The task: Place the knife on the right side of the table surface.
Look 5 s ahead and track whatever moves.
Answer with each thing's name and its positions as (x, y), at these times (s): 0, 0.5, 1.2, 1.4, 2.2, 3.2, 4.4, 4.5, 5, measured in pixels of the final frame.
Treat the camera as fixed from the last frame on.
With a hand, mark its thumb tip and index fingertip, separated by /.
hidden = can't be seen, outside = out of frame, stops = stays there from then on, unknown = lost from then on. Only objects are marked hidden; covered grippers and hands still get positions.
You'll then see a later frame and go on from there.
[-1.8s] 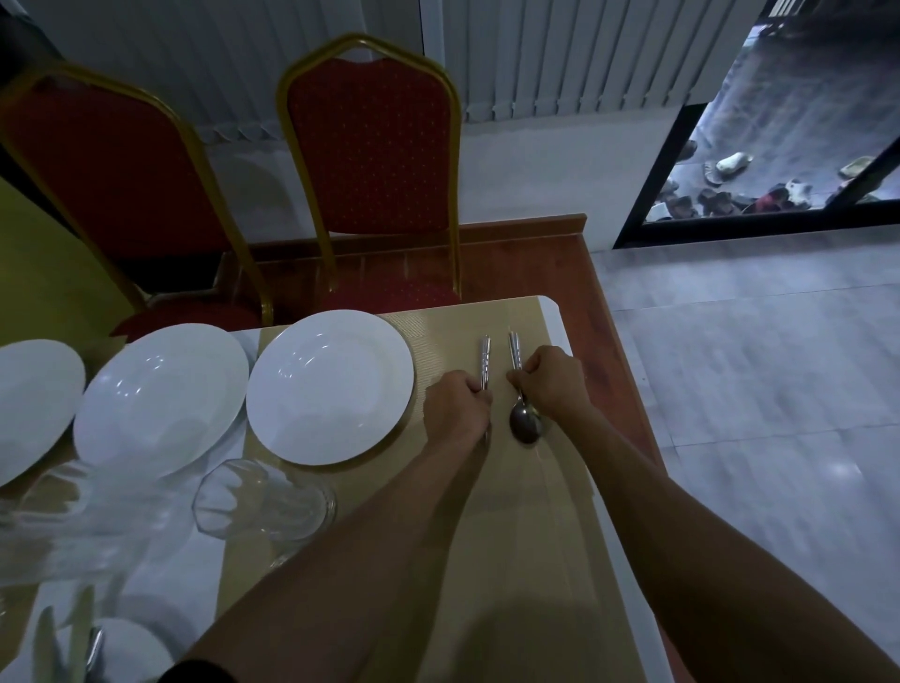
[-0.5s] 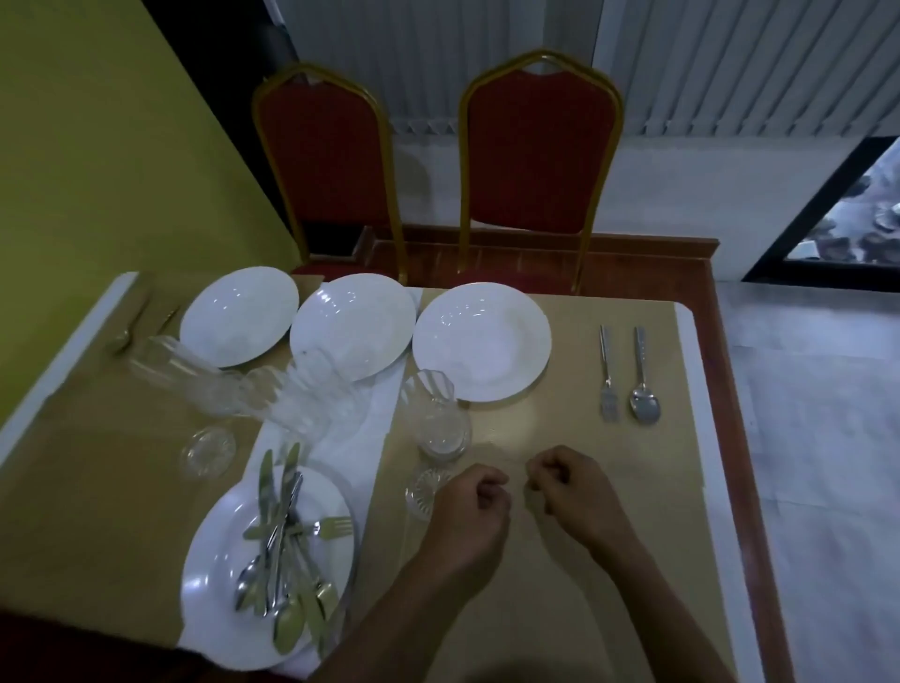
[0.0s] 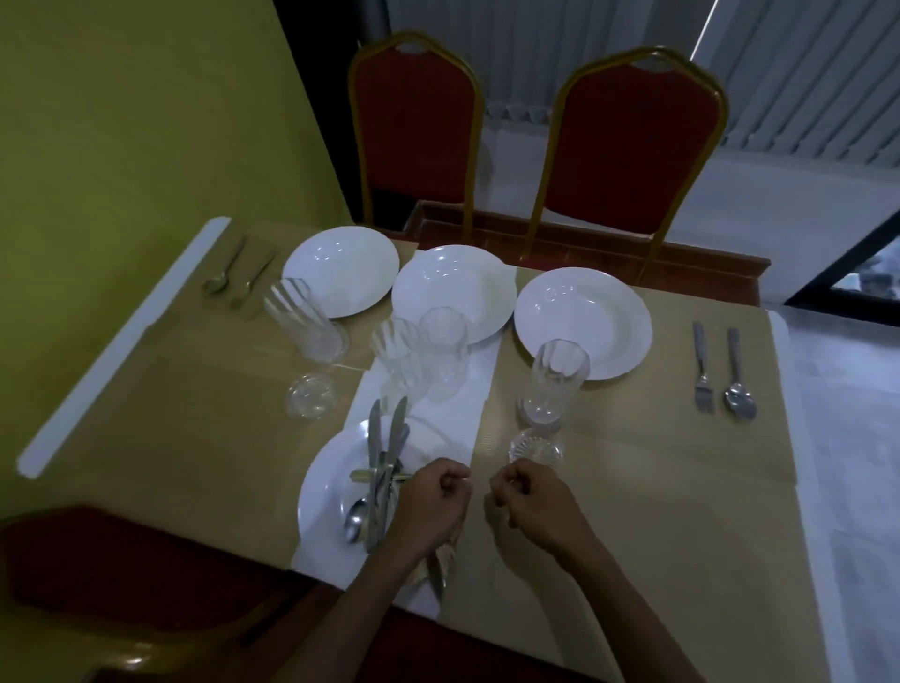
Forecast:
silver spoon: (363, 507) (363, 507) hidden hidden hidden (359, 510) (348, 528) (344, 528) (342, 502)
silver table knife: (374, 465) (374, 465) (374, 465) (373, 472) (361, 478) (364, 471) (375, 465) stops
left hand: (463, 483)/(471, 476) (342, 496)/(351, 488) (364, 501)/(364, 515) (364, 513)/(370, 511) (360, 529)/(362, 519) (359, 498)/(359, 499) (339, 526)/(345, 528) (333, 519)/(344, 531) (319, 508)/(340, 499)
right hand: (497, 484)/(497, 493) (407, 484)/(406, 493) (412, 512)/(402, 503) (413, 517)/(401, 507) (416, 492)/(417, 491) (409, 483)/(414, 472) (389, 486)/(393, 485) (384, 487)/(388, 488) (363, 486)/(373, 508)

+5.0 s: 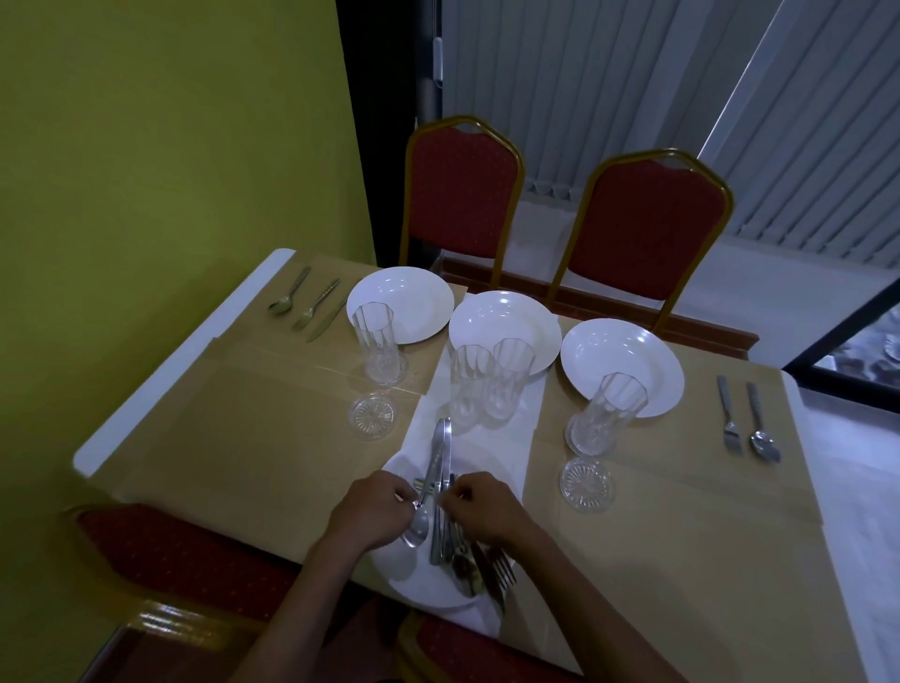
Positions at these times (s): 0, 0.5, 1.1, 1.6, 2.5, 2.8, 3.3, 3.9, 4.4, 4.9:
silver table knife: (444, 482) (444, 482) (444, 482) (444, 482) (450, 468) (485, 488) (688, 531) (848, 503) (750, 389) (730, 386)
silver spoon: (422, 507) (468, 505) (462, 509) (420, 503) (434, 488) stops
left hand: (408, 508)/(423, 503) (450, 522)/(469, 514) (452, 526)/(466, 520) (419, 517)/(416, 514) (450, 493)/(445, 508) (487, 505)/(488, 510) (655, 546)/(651, 556) (800, 520)/(796, 529) (681, 494)/(664, 461) (679, 494)/(665, 461)
right hand: (444, 492)/(453, 515) (466, 491)/(480, 515) (499, 527)/(502, 535) (488, 529)/(490, 526) (478, 496)/(474, 502) (503, 526)/(500, 524) (647, 566)/(640, 577) (782, 538)/(761, 550) (716, 418)/(723, 432) (703, 416)/(716, 416)

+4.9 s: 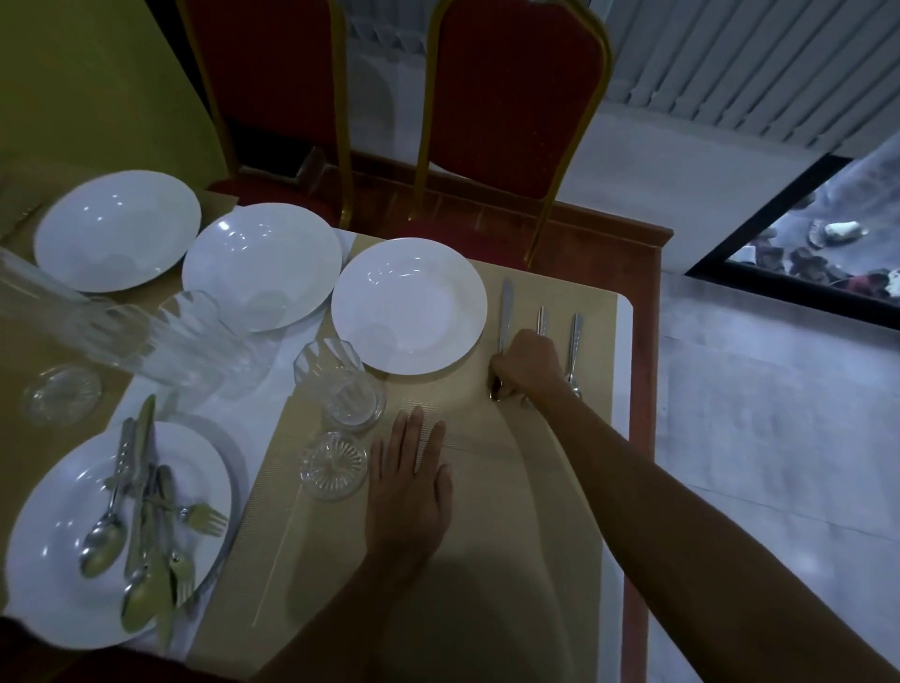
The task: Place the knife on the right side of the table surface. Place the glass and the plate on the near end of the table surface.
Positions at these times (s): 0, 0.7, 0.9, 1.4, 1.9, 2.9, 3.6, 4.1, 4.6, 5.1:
left hand: (441, 468)/(436, 427) (441, 469)/(434, 427) (441, 468)/(435, 427) (440, 468)/(435, 427) (440, 468)/(434, 427) (439, 469)/(434, 428) (427, 517)/(435, 508) (327, 520)/(341, 500) (276, 426)/(274, 380) (127, 426)/(138, 394)
right hand: (500, 364)/(509, 366) (490, 359)/(503, 352) (487, 359)/(501, 353) (504, 355)/(518, 354) (499, 353)/(509, 351) (496, 364)/(505, 376) (469, 457)/(472, 479) (409, 471)/(413, 487) (355, 433)/(373, 413) (167, 367)/(210, 291)

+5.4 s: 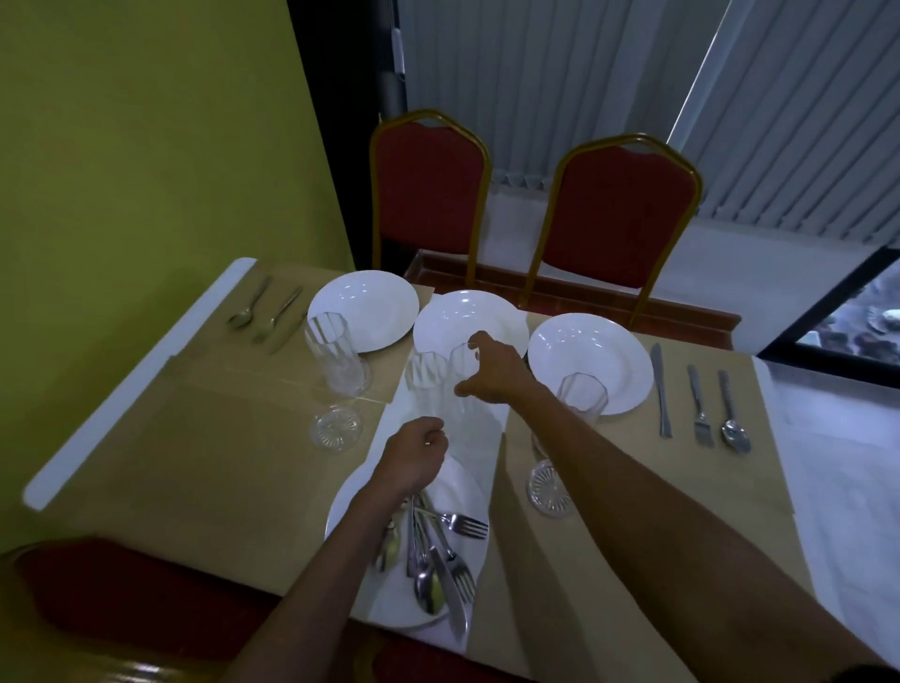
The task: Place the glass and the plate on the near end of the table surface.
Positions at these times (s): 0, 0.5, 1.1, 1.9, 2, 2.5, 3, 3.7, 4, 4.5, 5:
clear drinking glass: (465, 379) (572, 448) (571, 459) (553, 474) (553, 474) (553, 474) (553, 474) (553, 474) (553, 474) (553, 474) (569, 465)
white plate: (471, 330) (471, 330) (471, 330) (471, 330) (471, 330) (473, 335) (492, 261) (649, 585) (655, 623) (610, 618) (611, 617)
left hand: (442, 431)/(440, 417) (535, 470)/(536, 436) (551, 494)/(561, 459) (458, 476)/(463, 451) (445, 474)/(450, 450) (423, 482)/(429, 460) (423, 484)/(435, 468) (513, 467)/(550, 480) (567, 541)/(587, 540) (552, 574)/(552, 549) (588, 501)/(566, 472)
right hand: (453, 391)/(468, 342) (546, 454)/(589, 406) (557, 474)/(592, 433) (497, 431)/(503, 428) (490, 410)/(497, 423) (479, 368)/(487, 369) (514, 316)/(521, 299) (797, 600)/(759, 576) (763, 613)/(738, 602) (696, 621)/(681, 621) (631, 527)/(618, 493)

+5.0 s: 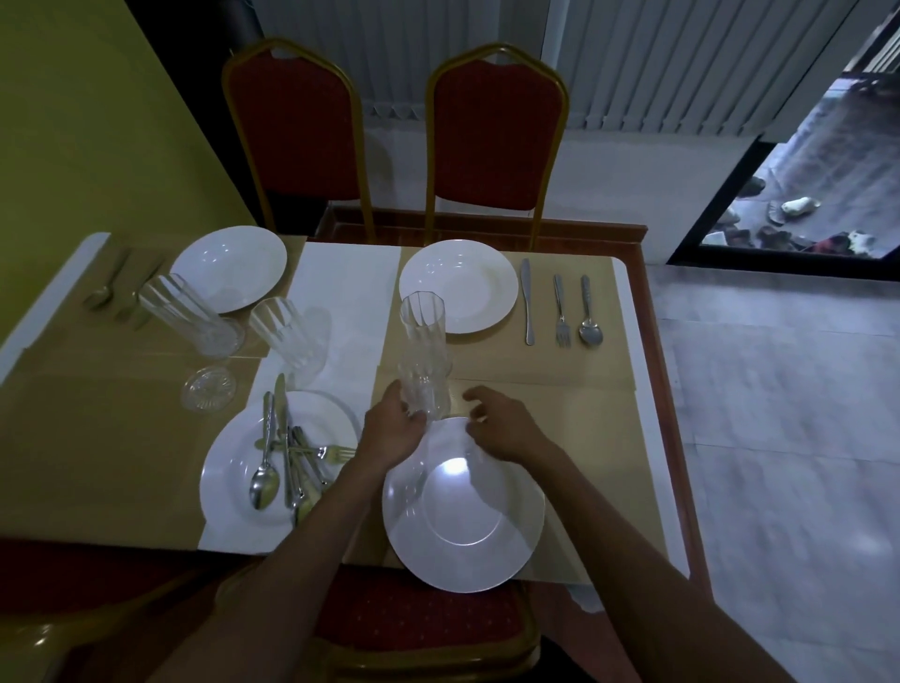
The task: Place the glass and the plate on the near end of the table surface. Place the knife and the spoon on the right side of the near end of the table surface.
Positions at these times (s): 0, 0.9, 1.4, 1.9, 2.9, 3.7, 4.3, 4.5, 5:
silver spoon: (266, 456) (266, 456) (266, 456) (257, 455) (257, 439) (231, 463) (215, 487) (220, 486) (273, 472)
silver table knife: (284, 438) (284, 438) (284, 438) (284, 438) (284, 438) (280, 431) (282, 430) (281, 432) (309, 448)
left hand: (428, 409)/(413, 388) (425, 406)/(405, 381) (368, 427)/(359, 410) (243, 457)/(257, 453) (255, 439)/(249, 448) (215, 479)/(214, 488) (205, 496)/(214, 492) (215, 494)/(222, 492) (264, 485)/(270, 477)
right hand: (471, 425)/(465, 399) (443, 421)/(441, 384) (424, 464)/(424, 470) (323, 466)/(324, 479) (273, 451)/(289, 460) (268, 411)/(284, 425) (268, 433)/(279, 428) (268, 439)/(274, 442) (295, 447)/(295, 462)

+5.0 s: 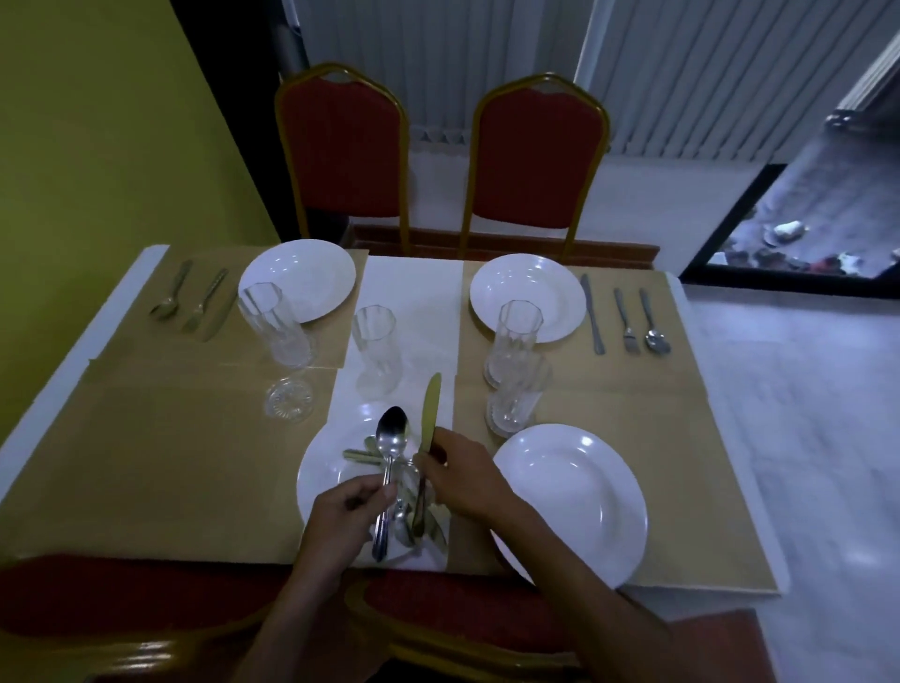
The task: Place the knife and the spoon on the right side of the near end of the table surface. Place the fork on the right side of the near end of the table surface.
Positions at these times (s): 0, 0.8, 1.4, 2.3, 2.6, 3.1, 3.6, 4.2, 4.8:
silver spoon: (387, 479) (671, 521) (703, 512) stops
silver table knife: (425, 453) (721, 514) (781, 520) (645, 493) stops
silver fork: (374, 459) (374, 459) (374, 459) (374, 459) (374, 459) (374, 459) (374, 459) (393, 460) (402, 480)
left hand: (391, 491)/(395, 483) (695, 534)/(689, 533) (717, 526)/(730, 539) (611, 480)/(615, 479) (583, 493)/(585, 487) (480, 485)/(488, 482) (387, 488)/(387, 483) (404, 496)/(394, 519) (378, 472)/(375, 460)
right hand: (421, 452)/(425, 467) (727, 508)/(729, 525) (789, 512)/(791, 530) (653, 495)/(664, 497) (647, 499)/(661, 506) (591, 446)/(600, 459) (453, 480)/(464, 493) (423, 477)/(429, 468) (411, 481)/(421, 473)

